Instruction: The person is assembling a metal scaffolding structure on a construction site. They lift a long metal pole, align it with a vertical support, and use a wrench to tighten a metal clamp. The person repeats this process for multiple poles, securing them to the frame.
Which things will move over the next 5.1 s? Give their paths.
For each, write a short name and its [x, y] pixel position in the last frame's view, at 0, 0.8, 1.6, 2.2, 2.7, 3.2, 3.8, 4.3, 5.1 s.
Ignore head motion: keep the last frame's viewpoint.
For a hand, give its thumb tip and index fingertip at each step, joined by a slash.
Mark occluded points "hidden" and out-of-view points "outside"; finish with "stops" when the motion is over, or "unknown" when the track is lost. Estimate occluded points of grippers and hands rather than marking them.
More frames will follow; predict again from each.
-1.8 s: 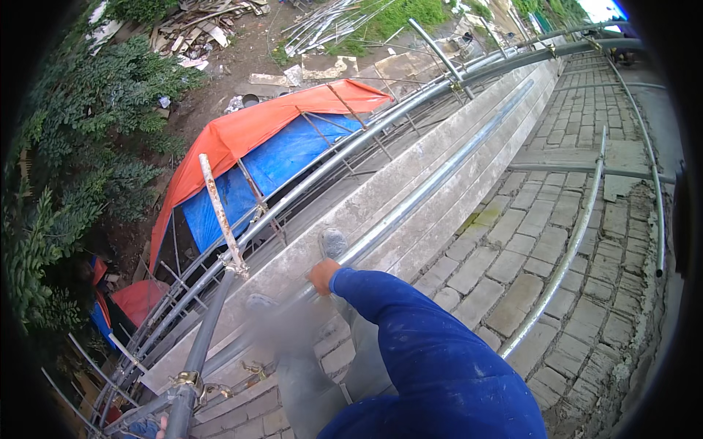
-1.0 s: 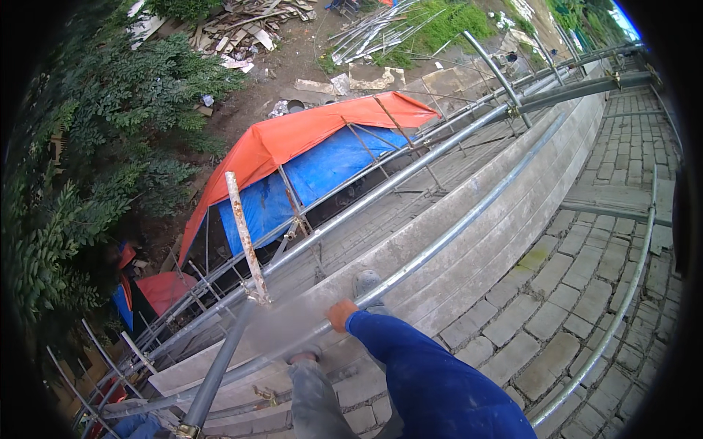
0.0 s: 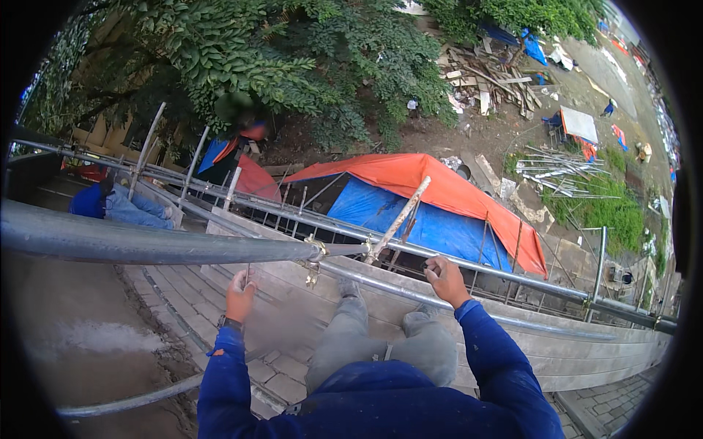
metal wrench: [433, 267] [344, 200] [336, 248] [333, 256] [334, 253] [334, 242] [331, 249] [336, 252] [333, 255]
left hand: [253, 283]/[252, 273] [288, 207]/[297, 203] [309, 246]/[315, 245] [311, 245]/[315, 246] stops
right hand: [427, 273]/[430, 265] [332, 207]/[332, 214] [325, 248]/[322, 245] [325, 254]/[318, 250] [331, 255]/[327, 250] [340, 253]/[340, 246] [341, 261]/[339, 254] [344, 254]/[345, 255] [347, 241]/[347, 246]

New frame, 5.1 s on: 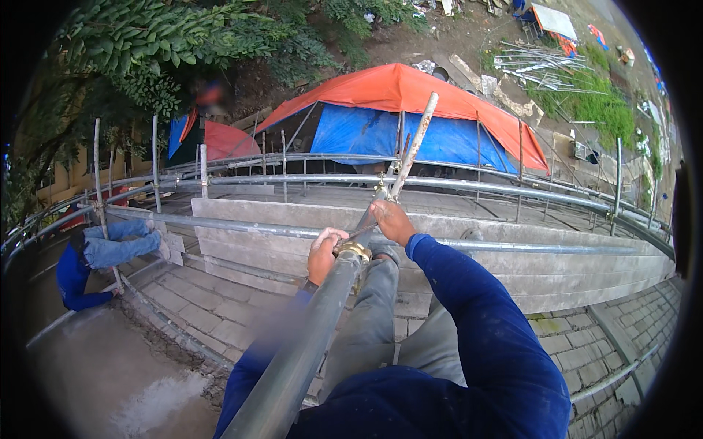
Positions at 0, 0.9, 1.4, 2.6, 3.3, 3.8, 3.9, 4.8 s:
metal wrench: [360, 230] [354, 229] [324, 225] hidden [369, 230] [333, 218] [332, 219] [298, 205]
left hand: [332, 236]/[345, 237] [333, 239]/[342, 241] [327, 236]/[333, 239] [337, 240]/[344, 238] [334, 236]/[341, 232] [332, 239]/[345, 234] [332, 239]/[345, 234] [336, 253]/[334, 243]
right hand: [373, 207]/[374, 212] [354, 209]/[355, 212] [302, 214]/[305, 213] [330, 278]/[323, 277] [393, 217]/[391, 216] [327, 209]/[328, 211] [325, 210]/[327, 212] [296, 214]/[286, 203]

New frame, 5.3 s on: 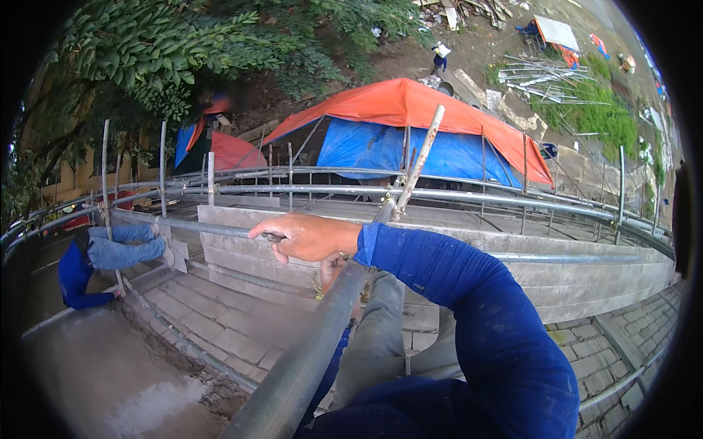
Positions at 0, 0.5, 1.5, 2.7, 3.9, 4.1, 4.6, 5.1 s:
brass-coloured scaffold clamp: [360, 256] [361, 255] [343, 250] [364, 222] [360, 222] stops
metal wrench: [275, 236] [324, 235] [374, 236] [386, 275] [385, 264] [385, 264] [387, 276] [384, 279]
left hand: [346, 260]/[339, 252] [346, 260]/[343, 250] [336, 264]/[341, 249] [351, 236]/[356, 236] [352, 248]/[360, 236] [357, 247]/[364, 236] [349, 246]/[361, 235] [343, 240]/[359, 239]
right hand: [280, 249]/[253, 238] [319, 246]/[313, 235] [362, 237]/[369, 238] [373, 269]/[376, 273] [374, 267]/[375, 251] [375, 266]/[375, 249] [370, 275]/[376, 280] [371, 277]/[370, 286]

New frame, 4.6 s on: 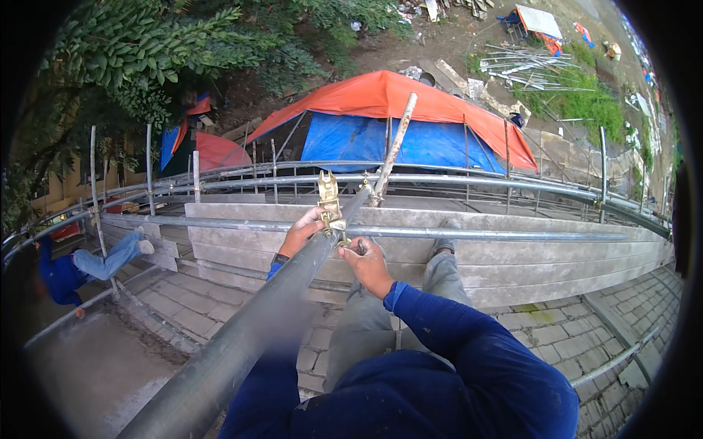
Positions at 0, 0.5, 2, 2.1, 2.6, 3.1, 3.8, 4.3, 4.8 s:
brass-coloured scaffold clamp: [330, 203] [328, 203] [329, 200] [327, 200] [329, 202] [328, 201] [327, 202] [317, 202] [315, 195]
left hand: [321, 222]/[332, 213] [315, 216]/[330, 216] [324, 229]/[338, 212] [326, 226]/[337, 213] [322, 214]/[333, 211] [319, 212]/[332, 211] [314, 215]/[329, 216] [295, 207]/[308, 204] [296, 197]/[311, 199]
right hand: [342, 249]/[349, 254] [343, 251]/[343, 260] [339, 251]/[342, 257] [339, 252]/[343, 258] [340, 251]/[344, 254] [338, 249]/[344, 256] [335, 254]/[339, 257] [325, 247]/[329, 250] [317, 240]/[319, 243]

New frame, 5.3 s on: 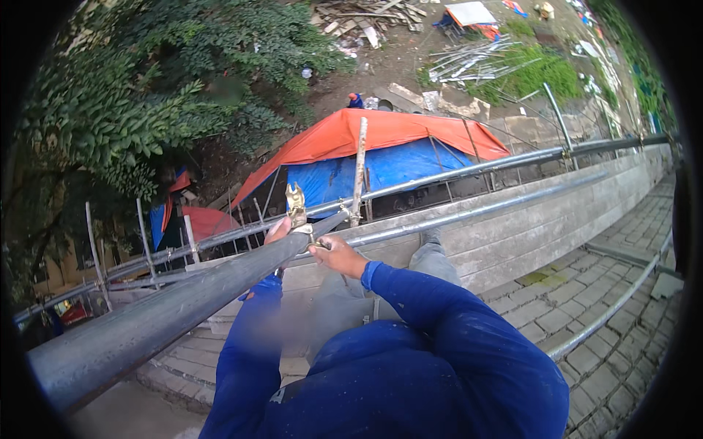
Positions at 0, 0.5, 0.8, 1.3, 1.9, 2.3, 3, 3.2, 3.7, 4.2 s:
brass-coloured scaffold clamp: [297, 211] [297, 214] [297, 217] [294, 218] [295, 215] [283, 215] [287, 214] [281, 217] [279, 211] [280, 209]
metal wrench: [328, 248] [375, 238] [424, 223] [403, 217] [321, 231] [311, 234] [318, 230] [345, 249] [350, 251] [357, 245]
left hand: [285, 219]/[299, 218] [284, 220]/[297, 218] [281, 226]/[290, 224] [279, 229]/[290, 223] [287, 228]/[298, 225] [259, 233]/[285, 224] [283, 236]/[289, 223] [271, 243]/[279, 228] [275, 229]/[287, 214] [276, 226]/[291, 213]
right hand: [309, 248]/[316, 255] [351, 237]/[357, 240] [396, 214]/[403, 221] [387, 224]/[394, 229] [310, 230]/[314, 234] [300, 232]/[305, 236] [303, 230]/[309, 235] [300, 227]/[308, 232] [304, 219]/[304, 225] [315, 208]/[317, 218]

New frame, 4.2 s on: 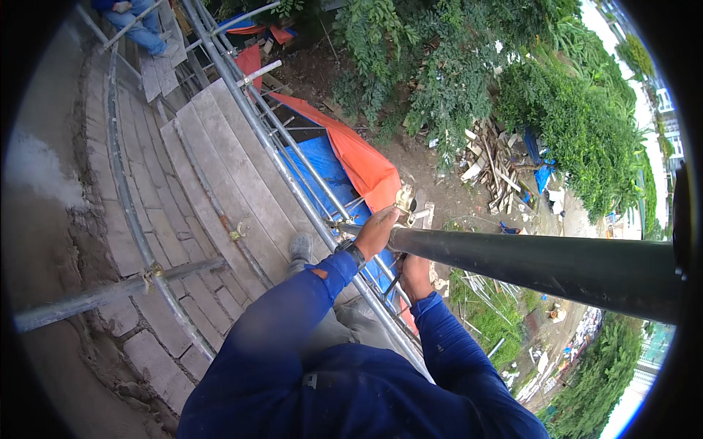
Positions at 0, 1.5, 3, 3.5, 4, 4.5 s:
brass-coloured scaffold clamp: [404, 204] [421, 200] [395, 208] [401, 214] [393, 244] [397, 235]
metal wrench: [394, 280] hidden hidden [416, 347] [424, 314] [395, 287]
long galvanized metal pole: [394, 295] [394, 295] [394, 295] [412, 352] [358, 307] [358, 307]
left hand: [395, 209]/[405, 216] [412, 180]/[414, 182] [395, 185]/[400, 200] [392, 190]/[399, 209] [408, 209]/[410, 218] [402, 209]/[409, 216]
right hand: [413, 235]/[402, 237] [439, 249]/[429, 249] [413, 311]/[409, 309] [418, 342]/[412, 345] [421, 308]/[414, 311] [415, 238]/[401, 245]

